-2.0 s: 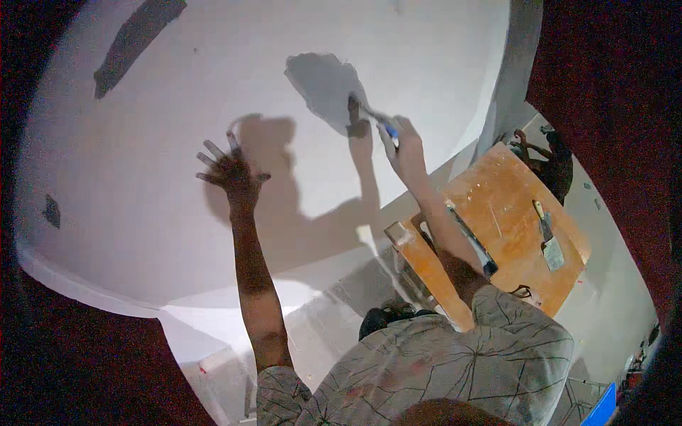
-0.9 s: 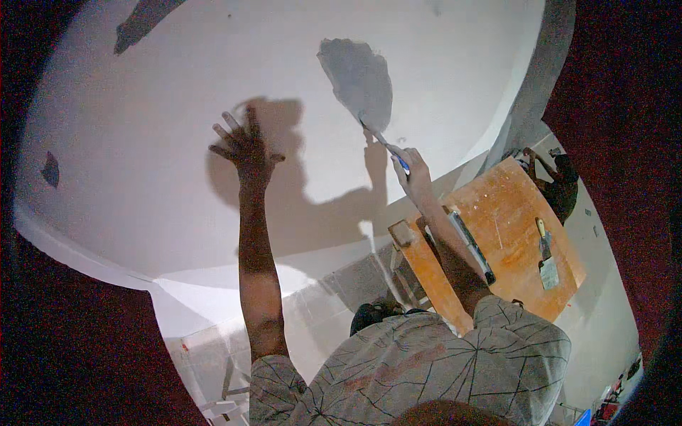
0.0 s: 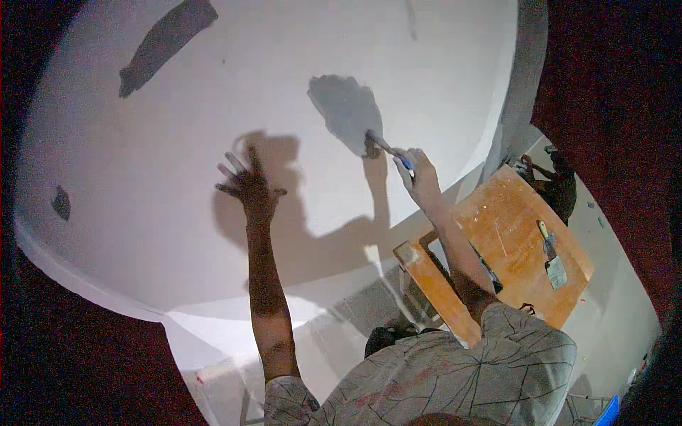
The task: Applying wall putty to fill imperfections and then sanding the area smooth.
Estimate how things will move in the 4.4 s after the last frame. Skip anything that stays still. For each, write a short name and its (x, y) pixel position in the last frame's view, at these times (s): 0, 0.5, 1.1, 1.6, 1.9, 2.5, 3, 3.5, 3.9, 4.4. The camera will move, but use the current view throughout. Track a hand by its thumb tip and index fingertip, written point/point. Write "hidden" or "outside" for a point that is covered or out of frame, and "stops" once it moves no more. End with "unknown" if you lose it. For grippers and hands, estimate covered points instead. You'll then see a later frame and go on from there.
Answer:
blue-handled putty knife: (391, 151) (415, 173) (504, 268) (500, 279) (500, 289) (484, 301) (491, 302) (492, 298) stops
brown sandpaper sheet: (527, 310) (527, 310) (527, 310) (527, 310) (527, 310) (527, 310) (527, 310) (527, 310) (533, 328) (456, 307)
left hand: (285, 189)/(248, 147) (280, 192)/(244, 161) (334, 359)/(338, 362) (338, 337)/(339, 338) (365, 318)/(365, 318) (348, 332)/(350, 334) (367, 319)/(368, 321) (343, 350)/(345, 345) (349, 346)/(350, 346) (416, 324)/(427, 312)
right hand: (398, 165)/(396, 153) (417, 178)/(417, 169) (512, 257)/(508, 263) (505, 274)/(504, 281) (503, 284)/(500, 293) (484, 302)/(484, 307) (493, 300)/(492, 307) (494, 300)/(504, 296) (517, 342)/(528, 333) (467, 319)/(470, 319)

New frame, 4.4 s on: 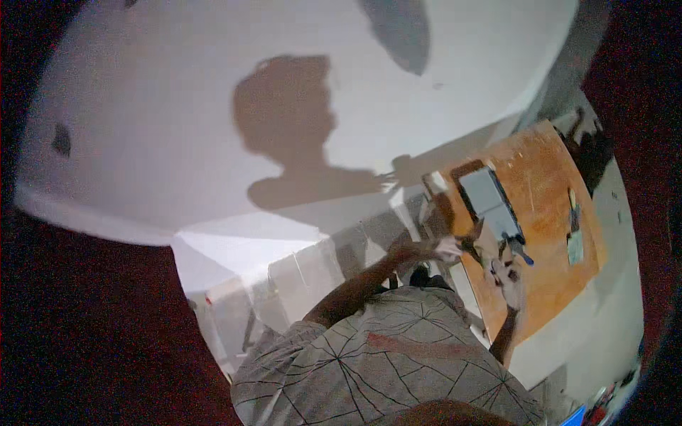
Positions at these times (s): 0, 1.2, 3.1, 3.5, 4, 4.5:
brown sandpaper sheet: (492, 253) (274, 126) (339, 139) (388, 113) (374, 103) (405, 124)
left hand: (444, 262)/(457, 252) (208, 221)/(202, 206) (130, 201)/(116, 193) unknown
right hand: (496, 270)/(498, 271) (286, 136)/(301, 107) (334, 131)/(356, 123) (366, 106)/(394, 96) (337, 115)/(366, 92) (393, 119)/(398, 112)

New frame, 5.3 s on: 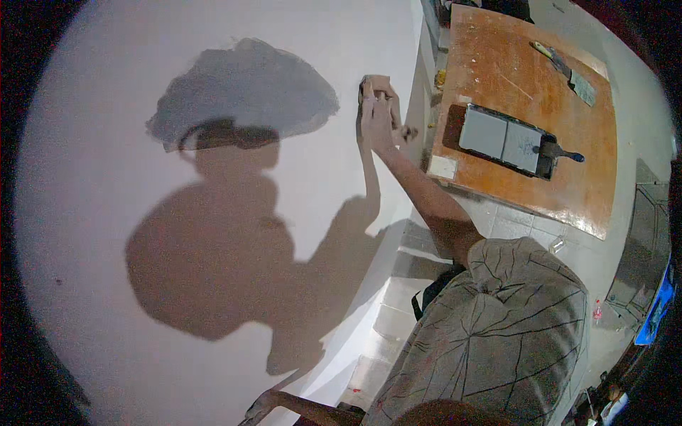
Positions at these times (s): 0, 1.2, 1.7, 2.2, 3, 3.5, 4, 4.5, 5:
brown sandpaper sheet: (379, 101) (212, 301) (253, 224) (282, 227) (283, 336) (330, 400) outside (286, 413) (277, 373)
right hand: (365, 112)/(371, 93) (236, 347)/(207, 315) (286, 283)/(280, 261) (271, 231)/(266, 213) (273, 336)/(255, 327) (339, 387)/(320, 386) (315, 415)/(303, 416) (275, 398)/(268, 393) (257, 373)/(253, 367)

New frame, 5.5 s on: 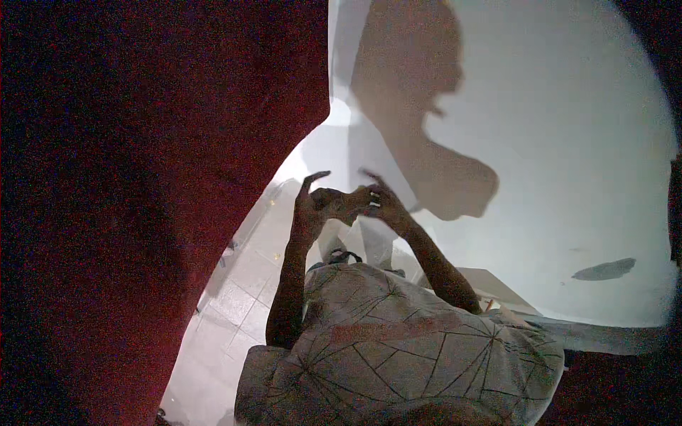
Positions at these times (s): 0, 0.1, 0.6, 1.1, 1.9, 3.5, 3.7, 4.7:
brown sandpaper sheet: (343, 204) (337, 198) (369, 71) (304, 15) outside (370, 176) (348, 109) hidden
left hand: (336, 202)/(326, 178) (331, 201)/(327, 185) (344, 74)/(372, 79) outside outside (367, 153)/(353, 151) (359, 98)/(349, 93) unknown
right hand: (361, 206)/(365, 178) (352, 205)/(350, 192) (392, 40)/(397, 21) (533, 118)/(538, 107) (464, 106)/(467, 108) (471, 169)/(463, 154) (459, 165)/(446, 145) (463, 152)/(465, 139)

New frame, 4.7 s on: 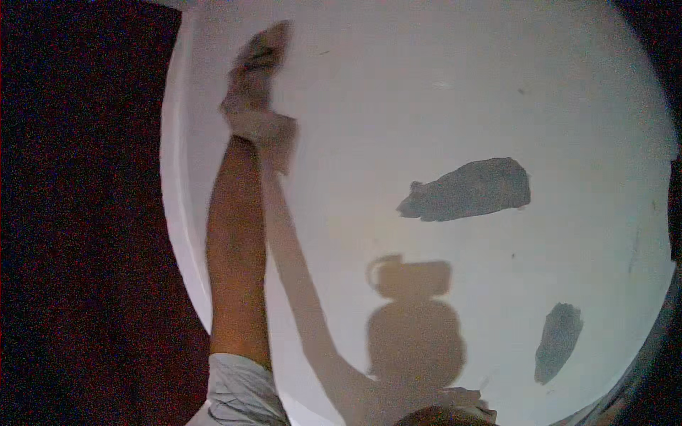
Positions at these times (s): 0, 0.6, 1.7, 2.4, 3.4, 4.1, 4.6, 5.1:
brown sandpaper sheet: (261, 91) (454, 70) (633, 246) (575, 76) (475, 106) (375, 177) outside hidden
left hand: (262, 81)/(257, 67) (463, 48)/(466, 24) (642, 228)/(649, 210) (593, 70)/(587, 58) (502, 76)/(519, 50) (399, 157)/(389, 116) outside unknown
right hand: (456, 415)/(453, 404) (392, 410)/(389, 404) outside/(494, 425) outside/(522, 425) outside unknown

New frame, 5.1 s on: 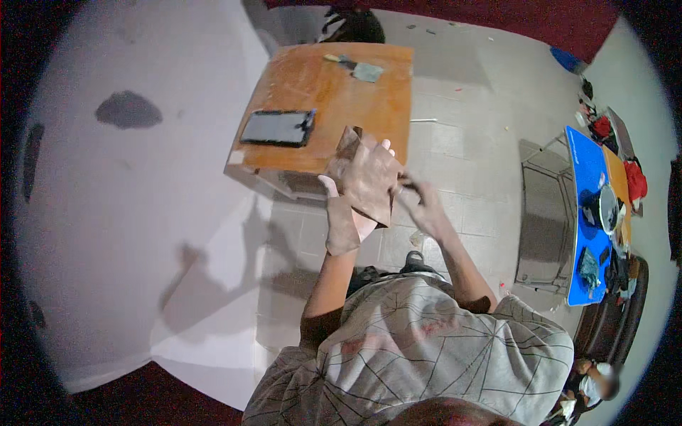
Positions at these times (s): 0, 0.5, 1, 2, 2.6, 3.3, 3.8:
blue-handled putty knife: (311, 120) (311, 120) (311, 120) (313, 118) (294, 107) (277, 105) (277, 106)
brown sandpaper sheet: (362, 183) (486, 143) (356, 121) stops
left hand: (321, 172)/(372, 145) (384, 220)/(395, 205) (260, 271)/(268, 256) (232, 275)/(227, 273) (216, 202)/(213, 199) (223, 175)/(220, 170) (223, 187)/(218, 182)
right hand: (394, 190)/(393, 176) (507, 139)/(508, 128) (368, 201)/(368, 181) (334, 116)/(338, 115) (310, 124)/(315, 119) (290, 123)/(296, 117) (295, 119)/(297, 116)

